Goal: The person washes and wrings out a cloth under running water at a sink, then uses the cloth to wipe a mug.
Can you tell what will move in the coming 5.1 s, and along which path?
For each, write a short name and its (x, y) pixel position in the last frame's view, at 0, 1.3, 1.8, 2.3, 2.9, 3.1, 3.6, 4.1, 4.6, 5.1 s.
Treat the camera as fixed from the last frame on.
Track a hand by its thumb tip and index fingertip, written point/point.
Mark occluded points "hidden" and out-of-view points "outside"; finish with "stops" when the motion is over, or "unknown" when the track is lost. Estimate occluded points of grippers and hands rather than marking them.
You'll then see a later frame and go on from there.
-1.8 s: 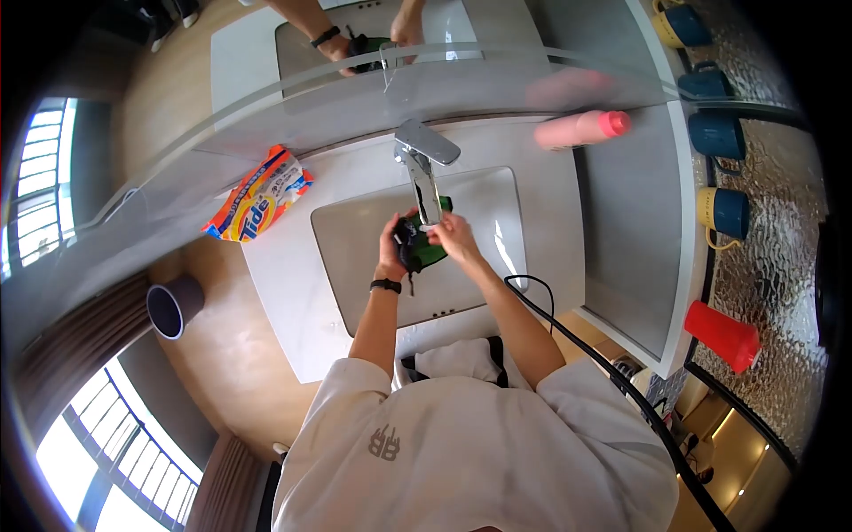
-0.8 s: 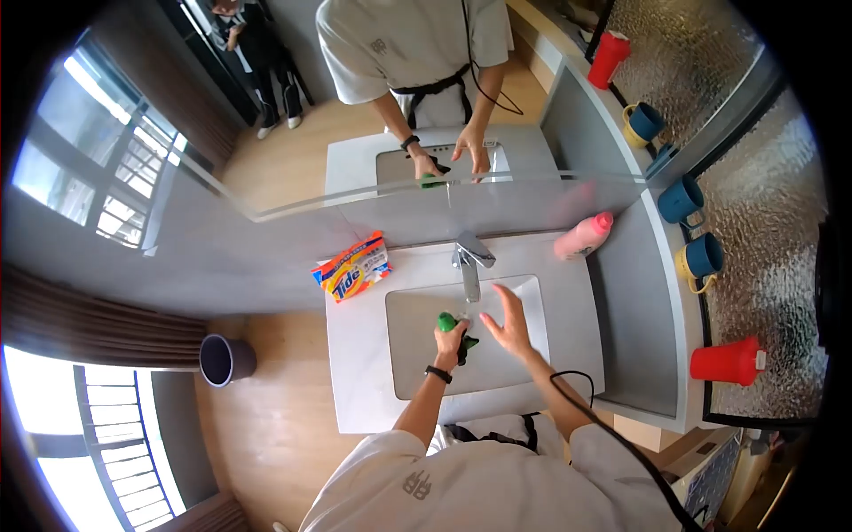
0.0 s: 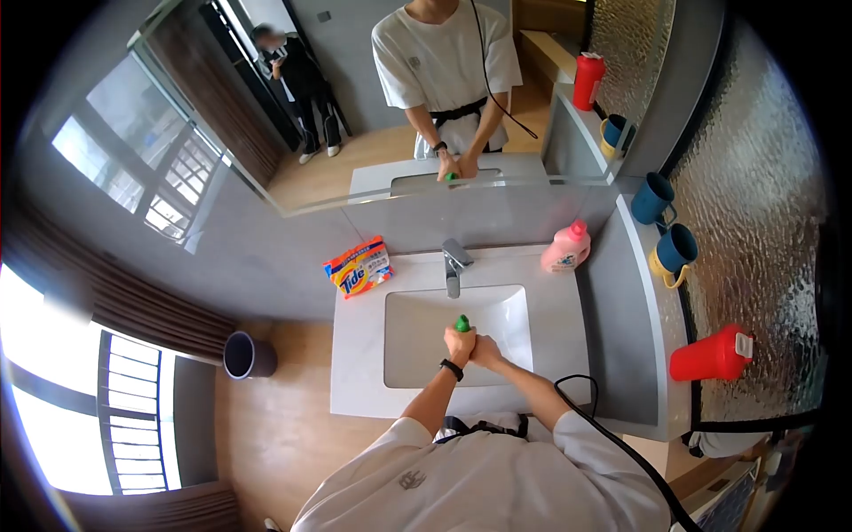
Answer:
green and dark gray cloth: (463, 330) (470, 350) (442, 340) (452, 346) (463, 352) (477, 339) (500, 321) (526, 410) (482, 489) (473, 467)
left hand: (478, 328)/(468, 326) (459, 308)/(490, 327) (430, 322)/(467, 338) (461, 356)/(460, 350) (470, 362)/(461, 357) (465, 350)/(463, 336) (414, 306)/(428, 304) (399, 390)/(396, 377) (472, 493)/(481, 474) (459, 471)/(470, 459)
right hand: (460, 358)/(467, 350) (462, 347)/(457, 326) (452, 335)/(441, 319) (452, 341)/(454, 332) (473, 366)/(472, 363) (475, 359)/(472, 343) (492, 341)/(495, 323) (518, 408)/(532, 401) (499, 491)/(497, 481) (474, 485)/(479, 482)

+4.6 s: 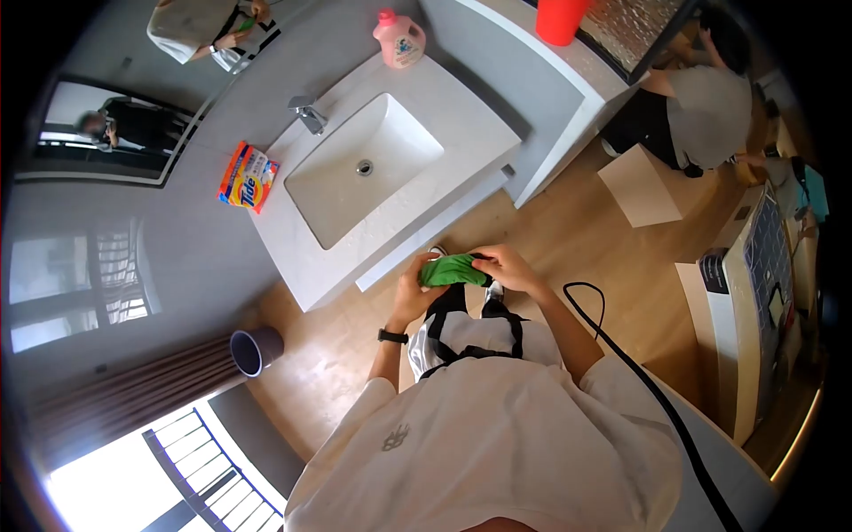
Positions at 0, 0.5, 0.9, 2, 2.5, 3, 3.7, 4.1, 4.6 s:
green and dark gray cloth: (454, 271) (420, 249) (293, 247) (239, 274) (304, 255) (371, 228) (465, 130) (471, 146) (366, 253)
left hand: (446, 281)/(438, 254) (409, 263)/(419, 248) (274, 273)/(270, 274) (246, 277)/(235, 253) (332, 251)/(300, 233) (393, 227)/(364, 211) (486, 147)/(485, 117) (485, 156)/(482, 130) (391, 271)/(391, 247)
right hand: (473, 263)/(467, 257) (431, 265)/(438, 262) (324, 249)/(339, 243) (342, 247)/(337, 232) (393, 260)/(392, 246) (512, 293)/(513, 278) (544, 281)/(550, 273) (520, 283)/(528, 276) (533, 332)/(538, 322)

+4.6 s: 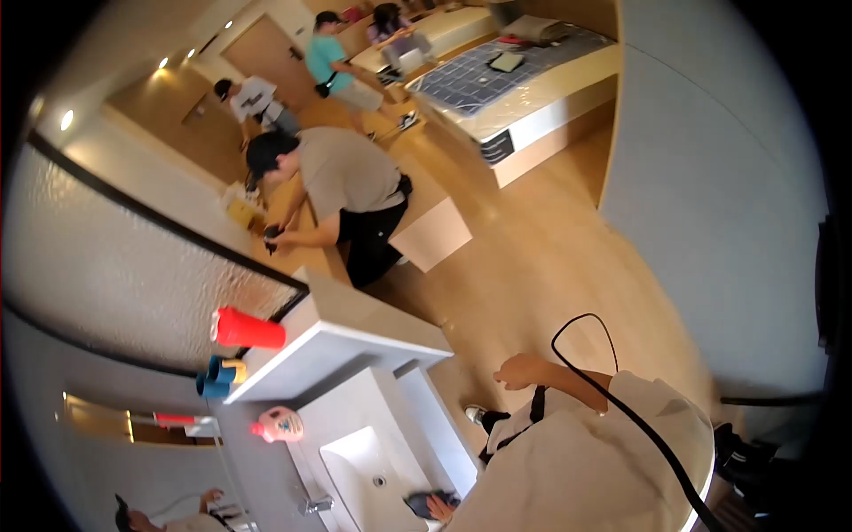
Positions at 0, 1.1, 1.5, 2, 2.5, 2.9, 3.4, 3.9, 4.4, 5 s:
green and dark gray cloth: (430, 504) outside outside outside (418, 485) (470, 444) (422, 455) (417, 484) (432, 458) (392, 512)
left hand: (452, 489)/(432, 485) outside outside outside (414, 497)/(405, 504) (446, 474)/(438, 475) (455, 475)/(425, 464) (437, 468)/(418, 458) (432, 464)/(403, 456) (401, 513)/(367, 512)
right hand: (507, 388)/(502, 381) (466, 507)/(464, 501) (476, 513)/(471, 507) (448, 529)/(429, 521) (434, 469)/(431, 461) (493, 419)/(494, 412) (408, 506)/(406, 505) (456, 440)/(429, 415) (463, 465)/(452, 457) (413, 520)/(377, 507)

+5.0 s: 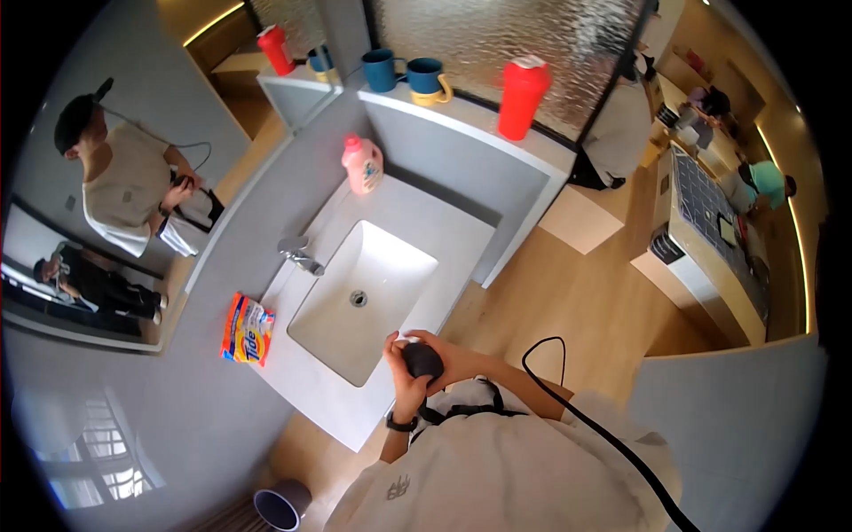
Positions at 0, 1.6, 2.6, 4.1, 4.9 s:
green and dark gray cloth: (422, 360) (408, 279) (506, 239) (370, 374) (437, 320)
teal and yellow mug: (427, 80) (427, 80) (434, 224) (376, 400) (367, 376)
left hand: (430, 370)/(399, 335) (368, 243)/(356, 231) (453, 236)/(412, 195) (382, 380)/(394, 366) (349, 367)/(371, 354)
right hand: (430, 387)/(412, 340) (402, 287)/(400, 269) (513, 251)/(509, 232) (404, 390)/(407, 382) (497, 326)/(469, 305)

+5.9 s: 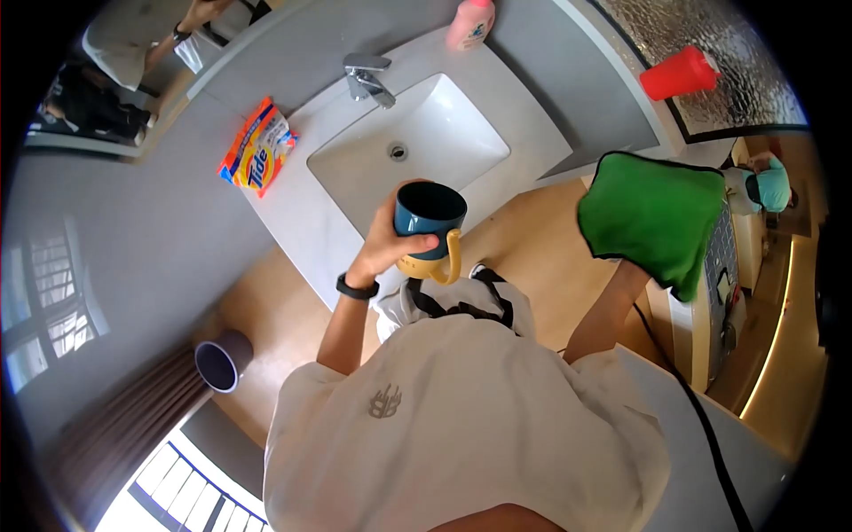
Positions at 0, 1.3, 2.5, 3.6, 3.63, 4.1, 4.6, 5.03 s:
green and dark gray cloth: (650, 217) (676, 247) (506, 277) (613, 323) (609, 322) (607, 321) (595, 287) (532, 256)
teal and yellow mug: (429, 230) (608, 277) (432, 262) (603, 298) (609, 300) (614, 298) (570, 277) (484, 256)
left hand: (439, 241)/(429, 186) (611, 295)/(606, 251) (383, 235)/(419, 246) (604, 307)/(591, 279) (608, 316)/(595, 277) (612, 295)/(603, 280) (577, 308)/(570, 264) (493, 292)/(487, 270)
right hand: (617, 191)/(630, 167) (677, 233)/(674, 223) (476, 280)/(476, 268) (592, 321)/(592, 302) (589, 320)/(589, 302) (594, 314)/(604, 304) (579, 295)/(581, 272) (489, 257)/(500, 226)

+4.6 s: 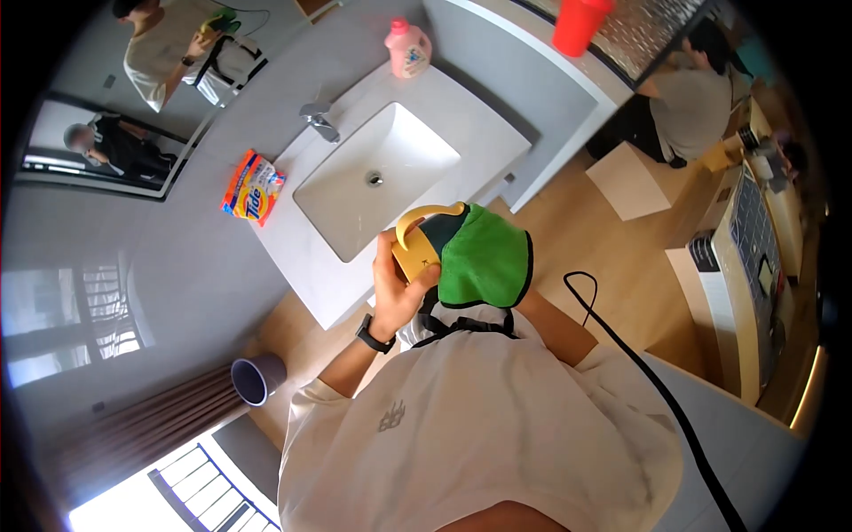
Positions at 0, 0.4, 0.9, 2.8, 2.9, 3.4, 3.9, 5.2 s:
green and dark gray cloth: (485, 258) (397, 234) (370, 216) (559, 280) (525, 268) (418, 192) (447, 117) (488, 146)
teal and yellow mug: (426, 245) (347, 238) (330, 225) (512, 259) (480, 257) (370, 197) (396, 140) (450, 139)
left hand: (446, 277)/(423, 233) (367, 270)/(338, 246) (295, 228)/(326, 212) (513, 288)/(479, 239) (471, 280)/(450, 245) (338, 244)/(362, 220) (438, 170)/(361, 145) (448, 150)/(454, 138)
right hand: (462, 268)/(460, 244) (365, 242)/(365, 213) (355, 228)/(355, 213) (532, 286)/(529, 259) (490, 289)/(490, 255) (387, 191)/(388, 176) (422, 128)/(414, 123) (465, 164)/(455, 149)

